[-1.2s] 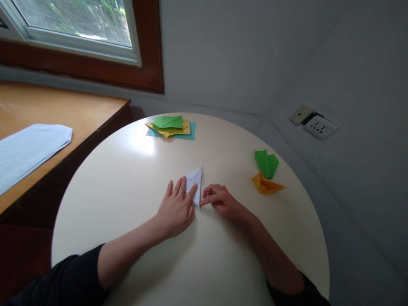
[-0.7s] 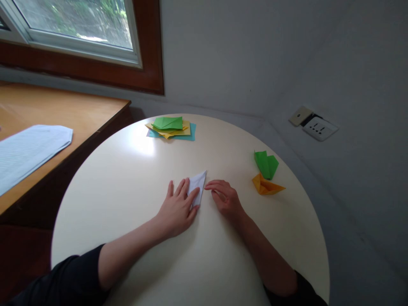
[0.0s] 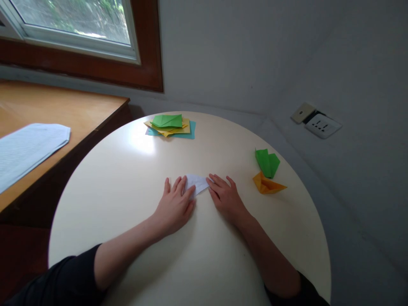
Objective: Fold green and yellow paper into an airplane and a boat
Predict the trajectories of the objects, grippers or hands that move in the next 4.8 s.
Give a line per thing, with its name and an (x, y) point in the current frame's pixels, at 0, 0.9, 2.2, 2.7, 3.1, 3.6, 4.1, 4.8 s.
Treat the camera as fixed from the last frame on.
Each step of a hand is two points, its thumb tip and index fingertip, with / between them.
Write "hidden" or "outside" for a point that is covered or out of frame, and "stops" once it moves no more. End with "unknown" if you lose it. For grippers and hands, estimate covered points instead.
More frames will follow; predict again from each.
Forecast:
white folded paper: (196, 184) (197, 180) (196, 180) (198, 182) (202, 180) (215, 127) (213, 114) (223, 107)
left hand: (192, 200)/(194, 188) (187, 191)/(184, 171) (162, 157)/(167, 153) (175, 163)/(177, 156) (179, 162)/(181, 156) (215, 110)/(211, 110) (212, 100)/(209, 94) (219, 96)/(222, 96)
right hand: (211, 188)/(204, 180) (214, 186)/(209, 173) (215, 185)/(213, 173) (198, 190)/(202, 182) (209, 183)/(206, 183) (226, 131)/(222, 130) (224, 117)/(217, 117) (231, 107)/(225, 111)

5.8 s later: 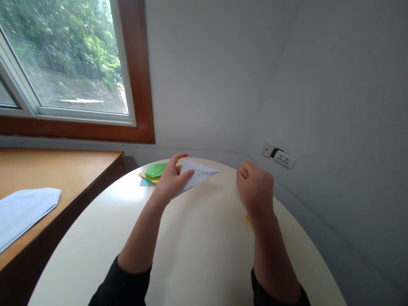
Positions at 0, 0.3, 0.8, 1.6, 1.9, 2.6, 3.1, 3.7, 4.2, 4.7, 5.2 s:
white folded paper: (196, 174) (198, 179) (200, 188) (202, 185) (203, 184) (207, 185) (210, 172) (211, 168) (207, 163) (204, 163) (204, 162)
left hand: (197, 170)/(190, 157) (196, 173)/(194, 159) (202, 178)/(202, 163) (200, 178)/(200, 159) (201, 179)/(201, 159) (204, 178)/(205, 162) (200, 175)/(206, 170) (208, 173)/(203, 168) (201, 165)/(199, 168) (198, 164)/(195, 169) (194, 162)/(195, 164)
right hand: (244, 173)/(248, 184) (229, 209)/(236, 205) (208, 221)/(195, 189) (212, 188)/(212, 161) (211, 184)/(228, 151) (218, 179)/(215, 178) (224, 171)/(219, 167) (222, 170)/(220, 166) (220, 168)/(217, 157) (219, 171)/(212, 163) (220, 168)/(214, 163)

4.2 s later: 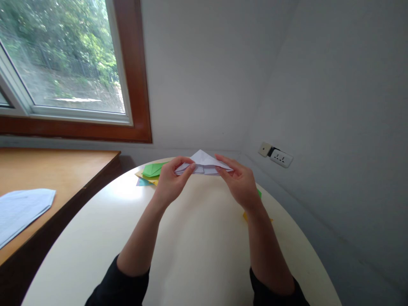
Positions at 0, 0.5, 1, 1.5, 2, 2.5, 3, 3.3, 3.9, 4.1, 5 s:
left hand: (197, 164)/(195, 167) (193, 163)/(190, 168) (190, 161)/(190, 163) (194, 169)/(193, 165) (197, 170)/(189, 167) (191, 170)/(189, 173) (193, 169)/(191, 171) (194, 170)/(191, 169) (190, 169)/(190, 168) (191, 167)/(190, 166) (206, 174)/(201, 161)
right hand: (216, 167)/(213, 156) (215, 169)/(208, 162) (216, 166)/(210, 162) (219, 169)/(210, 163) (216, 166)/(211, 163) (209, 172)/(207, 168) (209, 169)/(205, 169) (208, 171)/(202, 169) (195, 178)/(190, 158) (195, 179)/(201, 153) (217, 169)/(212, 156)

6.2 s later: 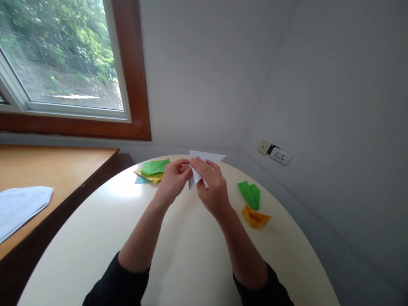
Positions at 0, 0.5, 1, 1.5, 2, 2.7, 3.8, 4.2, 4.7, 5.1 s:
white folded paper: (201, 163) (202, 163) (200, 163) (199, 168) (200, 171) (197, 167) (203, 170) (205, 170) (207, 168) (206, 166)
left hand: (199, 169)/(198, 166) (195, 168)/(200, 165) (195, 165)/(198, 159) (202, 168)/(199, 165) (203, 172)/(202, 168) (194, 161)/(197, 163) (199, 171)/(205, 164) (202, 172)/(200, 179) (197, 169)/(185, 183) (193, 165)/(188, 177)
right hand: (203, 175)/(187, 160) (204, 173)/(186, 161) (202, 172)/(191, 160) (201, 166)/(201, 168) (204, 171)/(200, 175) (199, 174)/(190, 170) (212, 167)/(210, 159) (215, 166)/(213, 167) (222, 162)/(220, 161) (225, 160)/(223, 159)

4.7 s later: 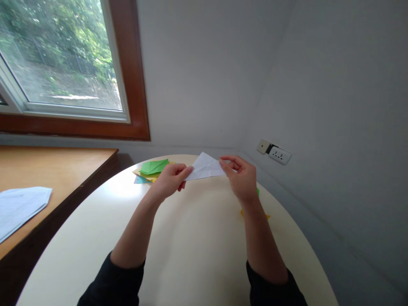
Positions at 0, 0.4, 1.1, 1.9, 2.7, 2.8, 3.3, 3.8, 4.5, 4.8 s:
left hand: (195, 168)/(183, 183) (192, 164)/(187, 176) (196, 168)/(197, 169) (202, 176)/(197, 169) (200, 175)/(197, 171) (199, 176)/(197, 172) (201, 178)/(198, 176) (195, 173)/(194, 178) (197, 177)/(196, 173) (197, 172)/(194, 173)
right hand: (220, 161)/(219, 160) (223, 159)/(221, 159) (221, 160)/(219, 157) (210, 169)/(211, 162) (209, 171)/(201, 169) (208, 172)/(200, 170) (208, 173)/(200, 173) (205, 170)/(203, 170) (212, 165)/(210, 164) (216, 163)/(215, 162)

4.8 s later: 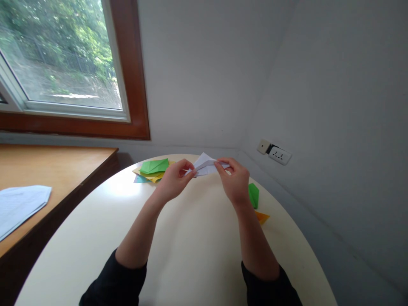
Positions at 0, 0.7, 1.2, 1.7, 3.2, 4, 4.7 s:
white folded paper: (205, 166) (203, 160) (208, 158) stops
left hand: (197, 172)/(194, 172) (194, 167)/(190, 167) (194, 164)/(190, 165) (191, 163)/(189, 163) stops

